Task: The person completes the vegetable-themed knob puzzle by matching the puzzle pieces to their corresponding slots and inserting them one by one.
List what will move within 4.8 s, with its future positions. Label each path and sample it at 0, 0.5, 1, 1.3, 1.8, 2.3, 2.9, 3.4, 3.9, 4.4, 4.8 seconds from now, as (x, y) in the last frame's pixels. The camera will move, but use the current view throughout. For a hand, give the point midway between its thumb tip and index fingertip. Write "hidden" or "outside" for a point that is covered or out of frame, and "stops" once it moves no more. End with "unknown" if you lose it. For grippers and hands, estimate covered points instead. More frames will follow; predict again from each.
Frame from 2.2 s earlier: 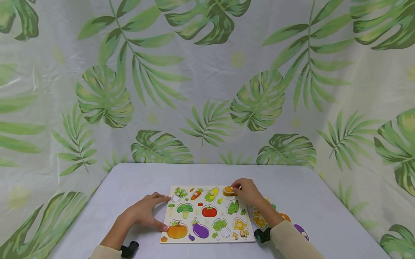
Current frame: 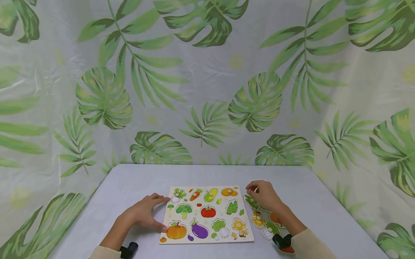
green broccoli puzzle piece: (265, 205) (265, 205) (265, 205) (266, 205) (267, 204) (267, 201) (253, 196) (236, 194) (216, 195) (197, 201) (188, 205)
right hand: (249, 190) (259, 198) (266, 203) (267, 204) (268, 202) (268, 199) (255, 195) (240, 195) (218, 195) (200, 201) (192, 205)

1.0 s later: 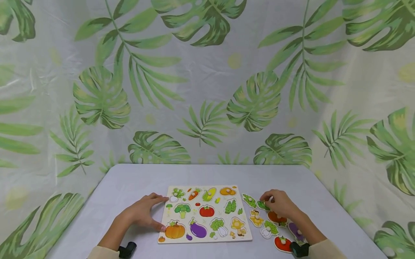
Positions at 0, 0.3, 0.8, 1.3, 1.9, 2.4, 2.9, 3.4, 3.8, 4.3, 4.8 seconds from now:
green broccoli puzzle piece: (264, 204) (264, 204) (265, 203) (265, 200) (252, 195) (235, 193) (214, 194) (195, 201) (187, 204) (182, 207) (182, 210)
right hand: (264, 202) (265, 203) (266, 201) (266, 198) (254, 194) (238, 194) (217, 194) (199, 201) (190, 204) (185, 206) (184, 208)

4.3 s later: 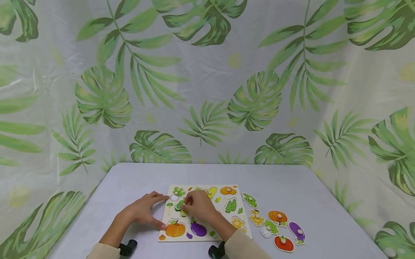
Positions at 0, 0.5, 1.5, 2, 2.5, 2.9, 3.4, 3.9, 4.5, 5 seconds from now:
red tomato puzzle piece: (284, 243) (284, 243) (284, 243) (284, 243) (284, 243) (284, 243) (284, 243) (283, 243) (283, 236) (274, 219)
right hand: (185, 205) (184, 207) (218, 193) (241, 192) (259, 197) (271, 211) (282, 231) (283, 239) (284, 232) (274, 215)

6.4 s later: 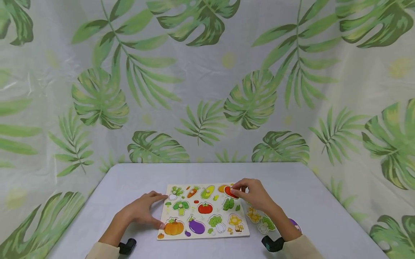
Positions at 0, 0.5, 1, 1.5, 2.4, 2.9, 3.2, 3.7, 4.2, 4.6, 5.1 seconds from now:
red tomato puzzle piece: (232, 192) (221, 195) (210, 201) (205, 205) stops
right hand: (233, 191) (223, 193) (211, 198) (206, 202) (206, 206) (207, 204) (215, 196) (228, 195) (239, 194) (246, 193) (249, 196)

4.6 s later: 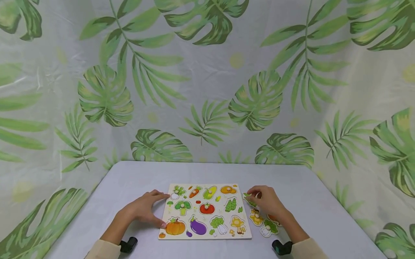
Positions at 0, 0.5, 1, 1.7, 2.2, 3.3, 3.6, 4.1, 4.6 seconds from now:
green pea pod puzzle piece: (250, 199) (250, 200) (250, 200) (253, 200) (245, 199) (231, 204) stops
right hand: (249, 195) (252, 198) (252, 197) (256, 198) (249, 198) (234, 202) stops

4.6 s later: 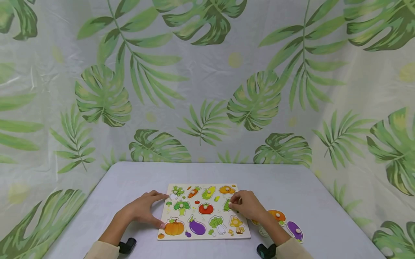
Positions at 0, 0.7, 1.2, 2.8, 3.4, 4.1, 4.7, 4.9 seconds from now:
orange pumpkin puzzle piece: (277, 216) (277, 216) hidden (276, 216) (276, 214) (270, 206) (250, 204) (243, 204)
right hand: (232, 204) (234, 202) (241, 199) (278, 215) (278, 212) (271, 204) (251, 201) (244, 201)

